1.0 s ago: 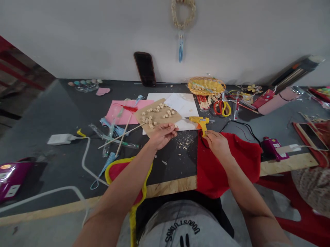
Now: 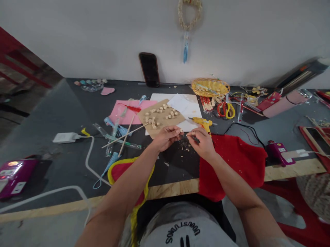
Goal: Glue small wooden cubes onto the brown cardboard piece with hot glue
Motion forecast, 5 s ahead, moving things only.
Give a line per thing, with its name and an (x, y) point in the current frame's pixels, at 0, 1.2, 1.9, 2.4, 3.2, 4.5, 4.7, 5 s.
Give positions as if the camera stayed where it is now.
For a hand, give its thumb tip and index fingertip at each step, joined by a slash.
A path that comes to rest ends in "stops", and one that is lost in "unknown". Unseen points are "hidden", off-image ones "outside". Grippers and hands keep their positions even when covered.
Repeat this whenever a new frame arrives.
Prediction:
small wooden cube piece: (181, 132) (184, 137) stops
left hand: (180, 131)/(181, 132) (183, 137)/(183, 138) (185, 140)/(184, 141) (185, 138)/(184, 140) (185, 136)/(183, 138) (184, 137)/(184, 140) stops

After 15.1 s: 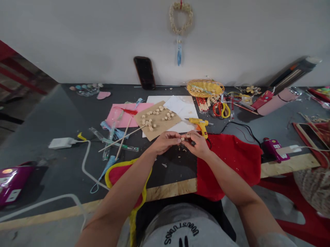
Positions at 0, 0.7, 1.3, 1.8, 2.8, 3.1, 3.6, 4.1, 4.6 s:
right hand: (182, 142)/(182, 139) (183, 142)/(182, 137) (185, 141)/(183, 139) (183, 142)/(182, 139) (182, 142)/(180, 140) (182, 142)/(180, 138) (184, 140)/(181, 137) (185, 139)/(183, 138) (189, 136)/(188, 138)

